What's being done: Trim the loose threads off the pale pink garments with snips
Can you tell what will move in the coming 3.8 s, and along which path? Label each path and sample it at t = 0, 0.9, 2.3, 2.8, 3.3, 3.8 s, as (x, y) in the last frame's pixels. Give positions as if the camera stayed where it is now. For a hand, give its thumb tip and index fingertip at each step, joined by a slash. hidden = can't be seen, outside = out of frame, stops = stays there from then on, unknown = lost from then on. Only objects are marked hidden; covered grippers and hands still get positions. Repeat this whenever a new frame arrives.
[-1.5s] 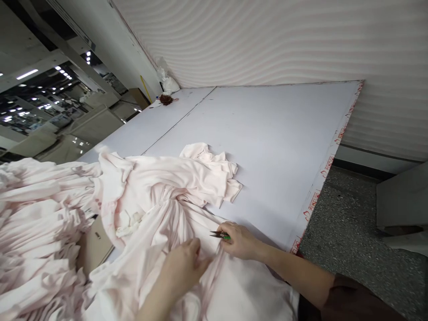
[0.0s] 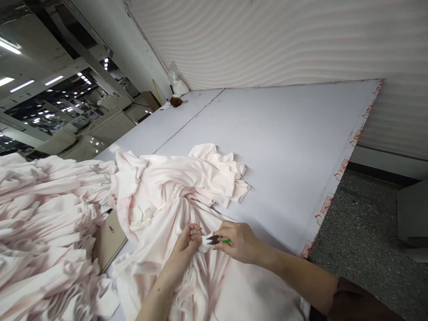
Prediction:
green-handled thread snips: (219, 240) (219, 236) (233, 234) (225, 242) stops
left hand: (203, 235)/(201, 232) (201, 232)/(199, 227) (216, 246)/(216, 246) (201, 254)/(208, 254) (198, 256)/(206, 257) (198, 255)/(206, 257)
right hand: (214, 244)/(211, 239) (215, 240)/(213, 234) (231, 238)/(230, 235) (223, 248)/(219, 242) (216, 249)/(212, 248) (217, 247)/(212, 246)

